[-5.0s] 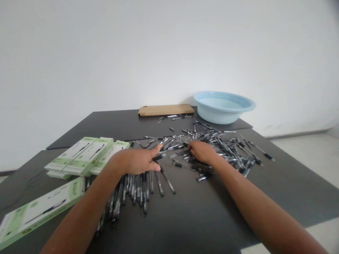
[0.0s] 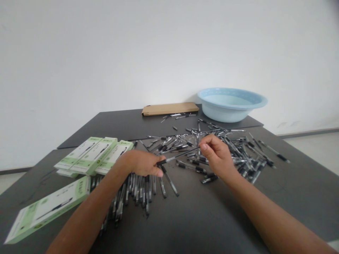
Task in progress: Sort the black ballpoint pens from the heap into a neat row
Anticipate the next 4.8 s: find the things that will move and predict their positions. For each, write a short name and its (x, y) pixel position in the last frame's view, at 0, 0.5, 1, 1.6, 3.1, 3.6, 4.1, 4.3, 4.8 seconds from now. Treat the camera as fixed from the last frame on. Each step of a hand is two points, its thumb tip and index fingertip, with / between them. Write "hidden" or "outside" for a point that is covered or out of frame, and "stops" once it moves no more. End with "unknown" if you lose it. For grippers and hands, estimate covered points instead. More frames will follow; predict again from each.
right hand: (200, 144)/(201, 149) (198, 148)/(198, 150) (198, 149)/(198, 152) (200, 152)/(196, 151) (197, 154)/(199, 154) (200, 154)/(199, 154) (199, 155)/(199, 153) (200, 153)/(199, 152) (201, 141)/(205, 145)

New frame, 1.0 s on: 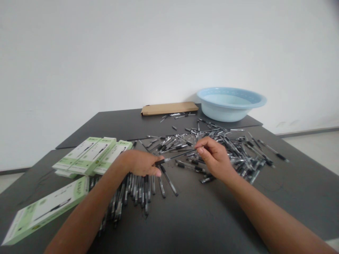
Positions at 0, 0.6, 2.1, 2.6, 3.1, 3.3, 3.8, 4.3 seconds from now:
right hand: (197, 149)/(196, 152) (199, 152)/(195, 151) (197, 154)/(198, 153) (199, 154)/(198, 154) (198, 154)/(198, 153) (199, 153)/(198, 152) (200, 141)/(204, 145) (202, 141)/(203, 139)

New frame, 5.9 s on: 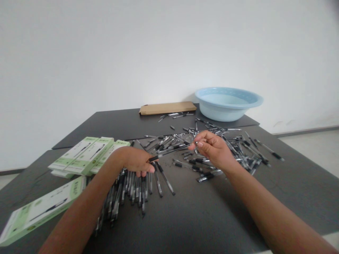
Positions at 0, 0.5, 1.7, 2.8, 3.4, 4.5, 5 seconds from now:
clear pen barrel with black grip: (154, 158) (155, 159) (158, 161) (160, 163) (162, 166) (165, 169) (165, 169)
thin pen ink refill: (174, 150) (175, 150) (175, 154) (173, 157) (171, 163) hidden hidden
small silver pen tip cone: (195, 143) (194, 144) (189, 149) (184, 154) (179, 161) (176, 166) (175, 166)
left hand: (153, 170)/(147, 177) (153, 171)/(147, 177) (156, 173)/(149, 179) (157, 175)/(152, 178) (159, 178)/(156, 178) (161, 181)/(160, 177) (161, 182)/(160, 174)
right hand: (197, 143)/(196, 141) (195, 145)/(194, 143) (189, 151)/(187, 149) (186, 156)/(186, 155) (181, 162)/(181, 162) (177, 168)/(177, 167) (177, 169)/(176, 169)

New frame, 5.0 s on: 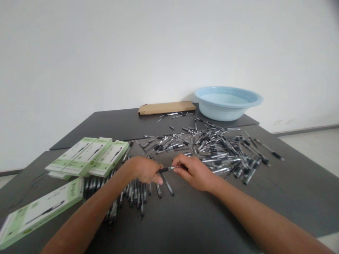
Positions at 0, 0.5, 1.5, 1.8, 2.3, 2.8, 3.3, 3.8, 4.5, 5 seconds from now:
right hand: (175, 171)/(175, 170) (174, 171)/(175, 171) (174, 174)/(174, 172) (174, 175)/(174, 173) (174, 175)/(174, 174) (173, 176)/(175, 176) (171, 182)/(172, 171) (174, 177)/(173, 174) (171, 181)/(171, 168) (175, 177)/(175, 174)

